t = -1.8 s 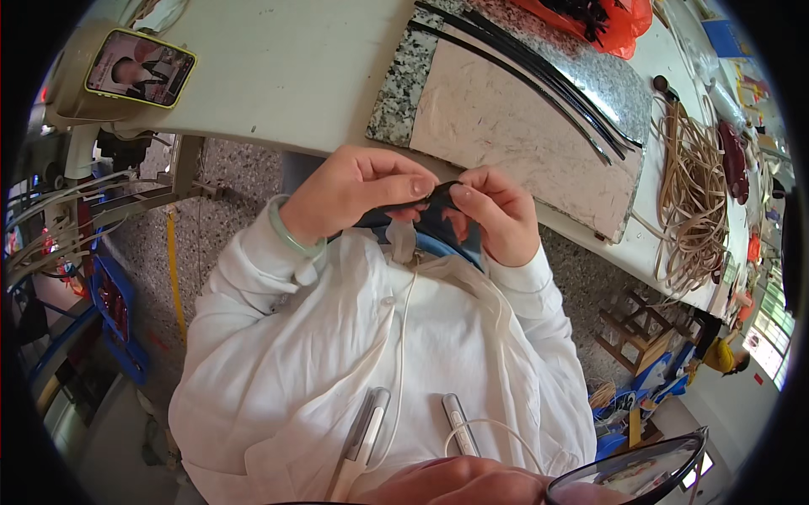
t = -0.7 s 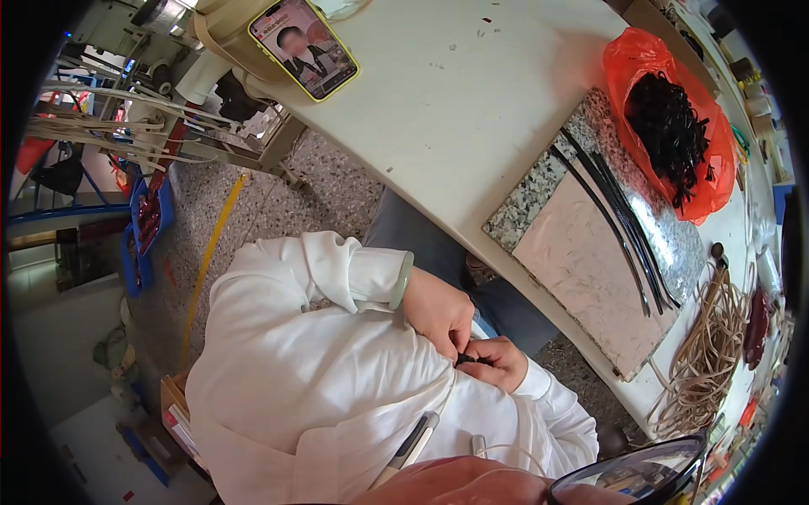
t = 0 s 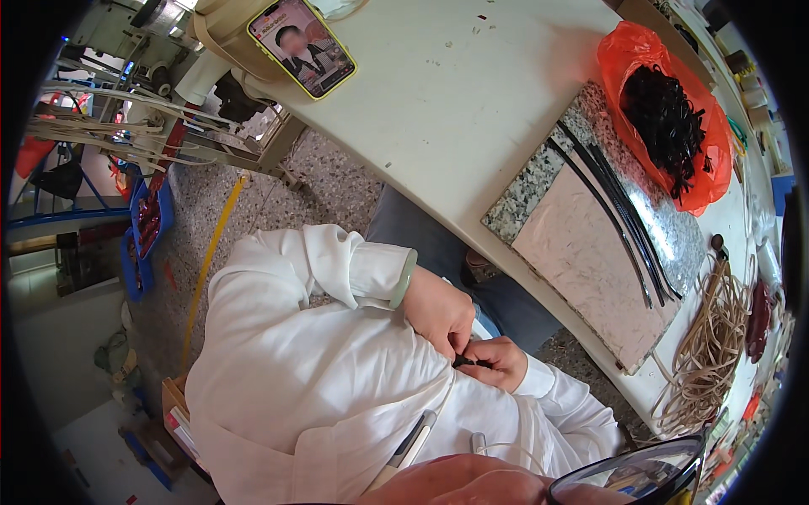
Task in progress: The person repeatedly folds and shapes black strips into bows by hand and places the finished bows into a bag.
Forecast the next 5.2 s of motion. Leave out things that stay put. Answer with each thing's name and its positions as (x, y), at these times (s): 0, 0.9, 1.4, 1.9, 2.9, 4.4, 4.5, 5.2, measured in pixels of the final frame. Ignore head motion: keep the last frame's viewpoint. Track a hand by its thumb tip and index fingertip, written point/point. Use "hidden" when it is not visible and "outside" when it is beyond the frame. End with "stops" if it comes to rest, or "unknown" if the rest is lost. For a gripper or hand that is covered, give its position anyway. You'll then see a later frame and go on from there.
black strip bow (first): (469, 362) (523, 271) (521, 265) (540, 265) (542, 258) hidden hidden hidden
black strip bow (second): hidden hidden hidden hidden hidden (564, 272) (584, 274) (548, 227)
left hand: (447, 364)/(443, 360) (507, 264)/(506, 269) (526, 275)/(532, 266) (528, 258)/(530, 262) (529, 249)/(535, 248) (547, 237)/(552, 227) (535, 253)/(539, 250) (539, 246)/(551, 226)
right hand: (463, 372)/(469, 372) (548, 291)/(533, 279) (515, 299)/(518, 294) (568, 287)/(556, 276) (567, 274)/(554, 260) (567, 314)/(567, 302) (578, 324)/(571, 316) (559, 277)/(552, 267)

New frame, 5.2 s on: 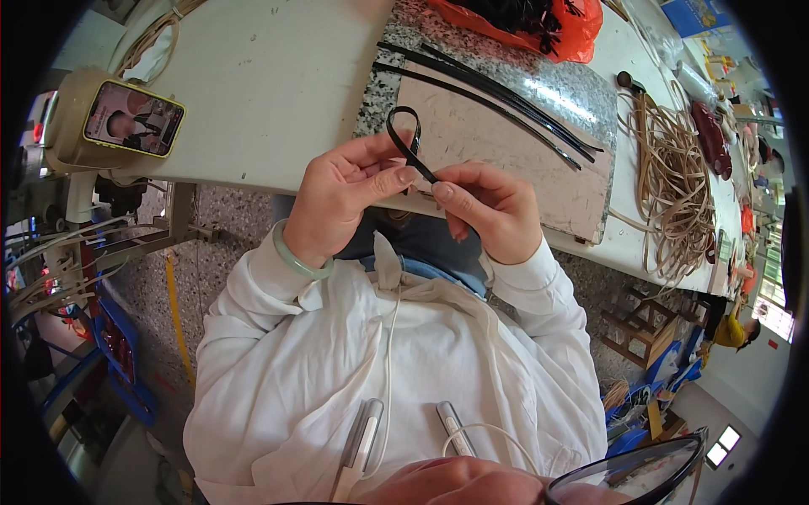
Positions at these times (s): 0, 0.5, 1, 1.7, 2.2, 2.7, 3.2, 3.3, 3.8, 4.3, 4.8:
black strip bow (second): (406, 146) (414, 162) (417, 163) (431, 193) (425, 196) (421, 190) (423, 191) (421, 188) (429, 187) (424, 189) (403, 182)
left hand: (403, 169)/(412, 144) (398, 173)/(418, 172) (409, 175)/(420, 170) (419, 201)/(432, 207) (404, 204)/(414, 196) (398, 189)/(415, 183) (405, 203)/(413, 183) (403, 200)/(411, 180) (416, 214)/(419, 194) (407, 201)/(422, 201) (405, 189)/(412, 199)
right hand: (444, 188)/(435, 182) (441, 205)/(438, 198) (466, 228)/(467, 197) (472, 228)/(467, 203) (448, 228)/(442, 211) (456, 220)/(445, 210) (434, 214)/(432, 210) (433, 210)/(430, 208) (433, 193)/(446, 170) (436, 198)/(430, 181) (419, 213)/(424, 208)

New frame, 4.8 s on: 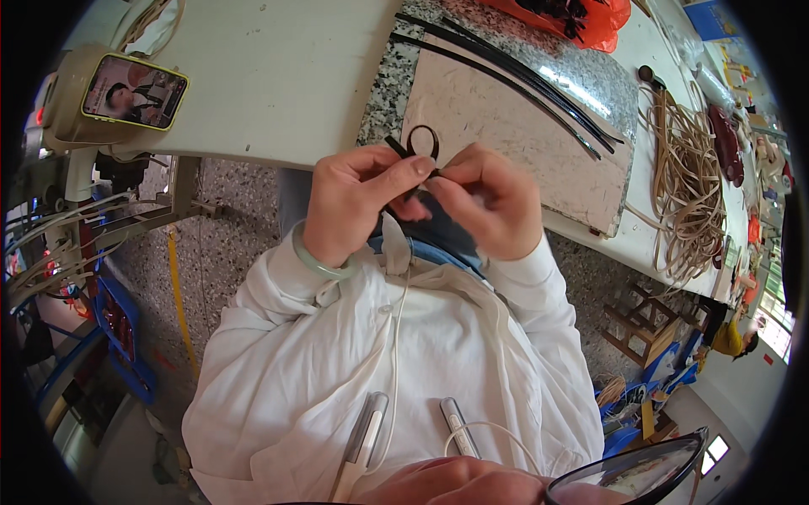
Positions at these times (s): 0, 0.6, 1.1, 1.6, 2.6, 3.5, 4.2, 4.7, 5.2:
black strip bow (second): (421, 158) (437, 171) (417, 197) (429, 200) (420, 186) (424, 227) (424, 186) (426, 177) (497, 97)
left hand: (423, 165)/(429, 177) (412, 161)/(407, 186) (401, 203)/(419, 159) (416, 206)/(417, 205) (397, 194)/(401, 186) (373, 215)/(392, 223) (405, 186)/(409, 187) (429, 184)/(430, 189) (414, 163)/(415, 122)
right hand: (436, 192)/(442, 187) (461, 178)/(453, 179) (446, 201)/(447, 198) (443, 194)/(443, 204) (449, 180)/(438, 186) (416, 246)/(423, 232) (469, 181)/(450, 188) (466, 193)/(457, 195) (533, 97)/(515, 90)

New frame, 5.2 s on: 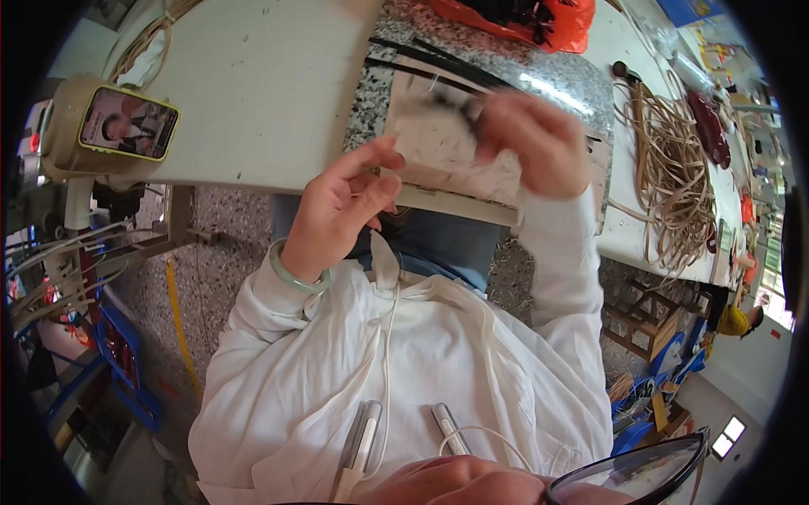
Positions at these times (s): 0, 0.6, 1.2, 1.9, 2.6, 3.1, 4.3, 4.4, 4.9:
black strip bow (third): (470, 90) (493, 102) (435, 185) (410, 171) (411, 170) (398, 159) (423, 187) (424, 189) (420, 181)
left hand: (391, 182)/(392, 142) (402, 182)/(409, 161) (416, 190)/(411, 182) (407, 185)/(414, 167) (403, 179)/(411, 170) (387, 167)/(403, 163) (405, 190)/(415, 179) (405, 192)/(417, 181) (403, 183)/(415, 177)
right hand: (500, 108)/(482, 103) (512, 116)/(521, 109) (475, 181)/(464, 161) (430, 191)/(421, 172) (437, 188)/(429, 192) (453, 200)/(446, 187) (445, 206)/(441, 191) (443, 209)/(441, 202) (440, 218)/(434, 205)

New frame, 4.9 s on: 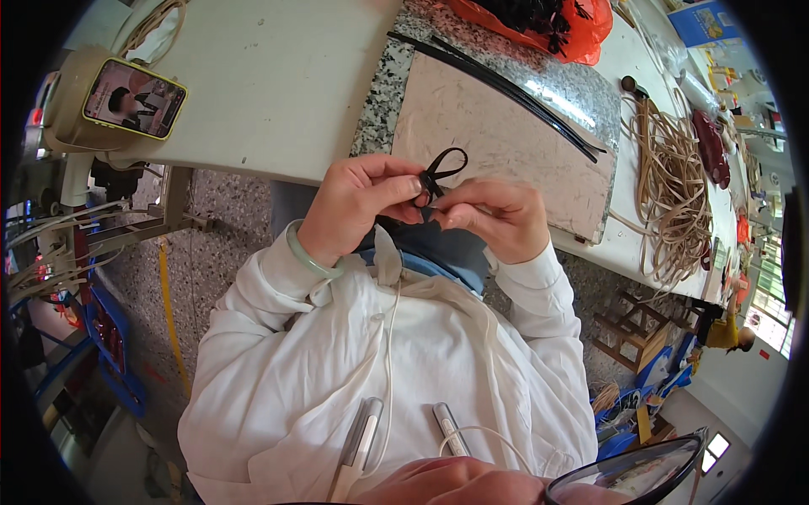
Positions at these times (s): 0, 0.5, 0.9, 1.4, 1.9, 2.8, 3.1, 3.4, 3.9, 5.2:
black strip bow (third): (431, 179) (425, 186) (428, 175) (425, 174) (425, 174) (425, 160) (425, 155) (418, 183) (430, 175) (407, 205)
left hand: (413, 180)/(425, 174) (406, 189)/(414, 175) (410, 182)/(415, 173) (406, 187)/(410, 176) (412, 186)/(415, 182) (420, 218)/(432, 221) (413, 168)/(431, 164) (410, 171)/(417, 194) (412, 172)/(414, 184) (389, 209)/(397, 206)
right hand: (448, 218)/(443, 205) (431, 217)/(440, 213) (437, 198)/(439, 197) (434, 195)/(443, 192) (425, 204)/(440, 199) (430, 207)/(423, 195) (452, 177)/(448, 159) (432, 203)/(430, 198) (457, 180)/(449, 180) (424, 208)/(421, 207)

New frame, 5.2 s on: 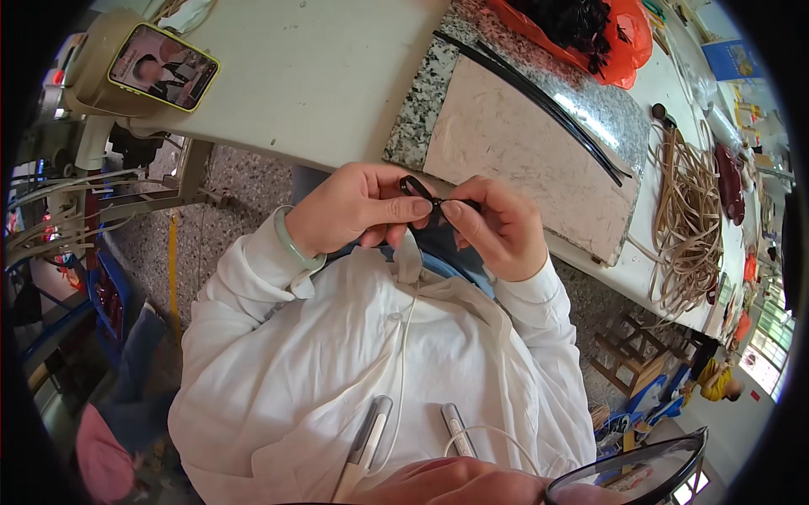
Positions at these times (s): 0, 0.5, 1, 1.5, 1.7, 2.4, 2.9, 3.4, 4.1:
black strip bow (third): (436, 205) (435, 206) (435, 213) (443, 226) (438, 202) (439, 187) (440, 196) (448, 219) (464, 168)
left hand: (418, 206)/(425, 204) (422, 213)/(416, 203) (409, 199)/(414, 198) (386, 201)/(422, 217) (431, 208)/(435, 193) (435, 202)/(442, 195) (447, 206)/(450, 202) (441, 210)/(454, 205) (474, 171)/(463, 184)
right hand: (454, 210)/(450, 208) (462, 201)/(453, 215) (437, 228)/(443, 208) (442, 243)/(440, 215) (469, 208)/(460, 185) (462, 213)/(447, 201) (463, 222)/(476, 231) (480, 227)/(479, 232) (496, 181)/(487, 178)

